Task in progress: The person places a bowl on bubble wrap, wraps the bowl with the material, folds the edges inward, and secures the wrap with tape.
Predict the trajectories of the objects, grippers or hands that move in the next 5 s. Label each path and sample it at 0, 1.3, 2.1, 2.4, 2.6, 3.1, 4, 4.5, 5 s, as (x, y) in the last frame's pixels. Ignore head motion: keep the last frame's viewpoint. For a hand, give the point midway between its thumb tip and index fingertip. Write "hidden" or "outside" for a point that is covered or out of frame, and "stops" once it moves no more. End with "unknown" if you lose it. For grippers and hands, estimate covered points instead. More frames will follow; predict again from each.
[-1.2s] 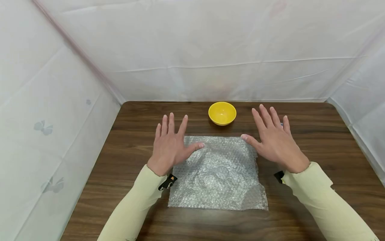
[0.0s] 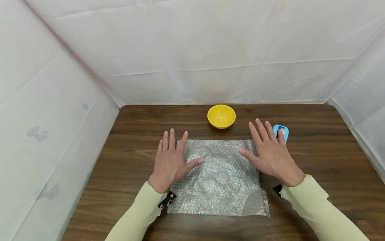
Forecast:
left hand: (189, 147) (189, 158) (190, 164) (190, 166) (190, 168) (191, 171) (191, 175) stops

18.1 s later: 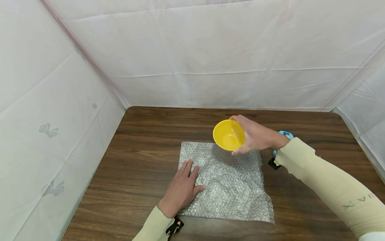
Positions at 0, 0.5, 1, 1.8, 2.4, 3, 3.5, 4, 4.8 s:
yellow bowl: (229, 135) (230, 139) (229, 145) (230, 155) (229, 162) (229, 168) stops
right hand: (227, 136) (226, 140) (226, 146) (226, 157) (226, 164) (225, 169) (224, 170) stops

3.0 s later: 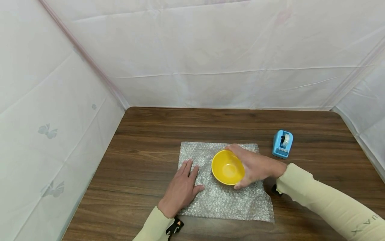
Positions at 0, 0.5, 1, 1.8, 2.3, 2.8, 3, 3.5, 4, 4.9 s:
right hand: (224, 168) (223, 170) (224, 171) (224, 171) (226, 170) (228, 169) (231, 169) (235, 169) (239, 171) (247, 171)

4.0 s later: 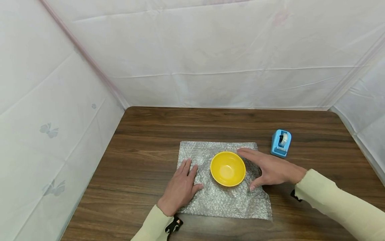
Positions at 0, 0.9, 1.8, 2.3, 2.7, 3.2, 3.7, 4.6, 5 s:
right hand: (238, 170) (245, 170) (251, 181) (250, 179) (249, 179) (250, 176) (248, 174) stops

